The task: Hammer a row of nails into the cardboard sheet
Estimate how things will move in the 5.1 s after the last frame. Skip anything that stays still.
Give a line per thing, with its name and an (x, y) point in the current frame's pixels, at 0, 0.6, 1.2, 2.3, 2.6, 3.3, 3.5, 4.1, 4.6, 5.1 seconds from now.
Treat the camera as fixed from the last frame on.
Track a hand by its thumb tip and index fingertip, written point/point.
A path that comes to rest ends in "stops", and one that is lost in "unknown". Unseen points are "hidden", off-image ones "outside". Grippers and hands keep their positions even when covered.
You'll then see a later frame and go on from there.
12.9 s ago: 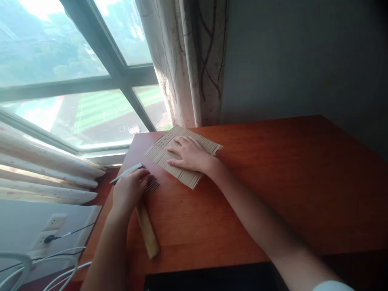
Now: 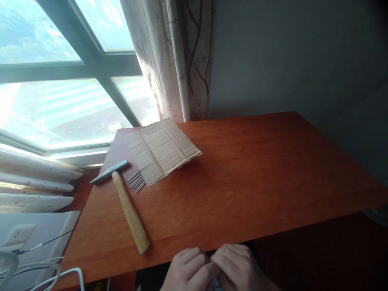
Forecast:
brown cardboard sheet: (162, 150) (162, 150) (162, 150) (162, 150) (168, 150) (204, 167) (203, 166) (198, 166) stops
wooden-handled hammer: (127, 204) (127, 204) (127, 204) (127, 204) (127, 204) (127, 204) (127, 204) (125, 206) (121, 207) (240, 206)
right hand: (217, 267)/(213, 272) (212, 186)/(211, 190) (211, 177)/(207, 178) (212, 175)/(206, 175) (216, 169)/(211, 168) (235, 155)/(227, 158) (232, 157)/(224, 158) (228, 156)/(215, 159) (250, 155)/(244, 152) (238, 178)/(234, 170)

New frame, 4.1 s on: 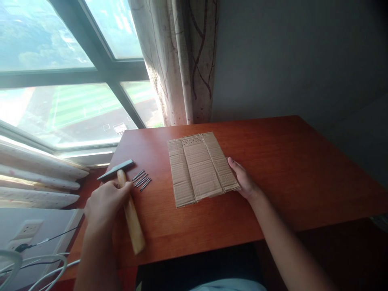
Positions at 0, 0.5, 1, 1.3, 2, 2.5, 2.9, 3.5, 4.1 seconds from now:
wooden-handled hammer: (129, 204) (126, 202) (238, 204) (263, 212) (256, 177) (253, 172) stops
left hand: (132, 181)/(124, 191) (136, 172)/(134, 173) (239, 211)/(243, 193) (248, 226)/(259, 195) (164, 175)/(167, 170) (166, 175)/(168, 170) (168, 170)/(171, 166) (184, 165)/(184, 158) (187, 172)/(186, 163)
right hand: (229, 158)/(216, 160) (250, 157)/(244, 154) (236, 178)/(234, 171) (257, 165)/(248, 166) (241, 147)/(242, 156) (239, 143)/(238, 150) (244, 143)/(245, 142) (218, 162)/(219, 150) (224, 167)/(223, 154)

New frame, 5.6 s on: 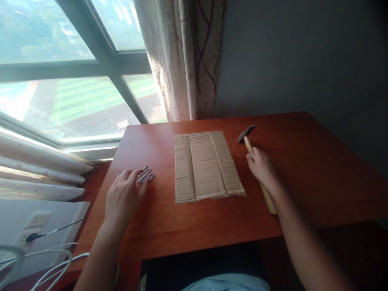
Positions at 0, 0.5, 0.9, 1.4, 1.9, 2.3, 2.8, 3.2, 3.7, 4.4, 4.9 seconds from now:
bunch of metal nails: (146, 175) (147, 175) (157, 168) (162, 164) (159, 165) (158, 165) (159, 165) (158, 166) (158, 167) (156, 168) (158, 164)
left hand: (147, 178)/(144, 171) (148, 178)/(149, 174) (157, 170)/(159, 169) (167, 161)/(165, 154) (163, 167)/(162, 159) (162, 167)/(162, 159) (163, 162)/(161, 154) (163, 163)/(160, 154) (162, 177)/(158, 166) (166, 175)/(161, 164) (163, 161)/(159, 153)

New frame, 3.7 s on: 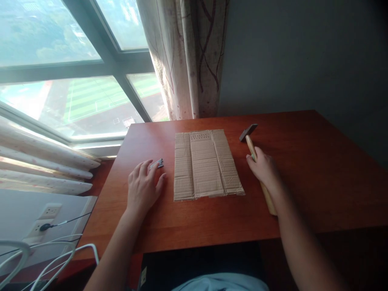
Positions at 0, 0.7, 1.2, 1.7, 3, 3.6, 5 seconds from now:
single metal nail: hidden hidden hidden hidden (157, 153) (189, 135) (209, 133)
left hand: (163, 175)/(159, 163) (167, 172)/(162, 162) (164, 158)/(161, 150) (162, 157)/(158, 149) (161, 156)/(157, 155) (188, 136)/(189, 135) (206, 133)/(208, 134)

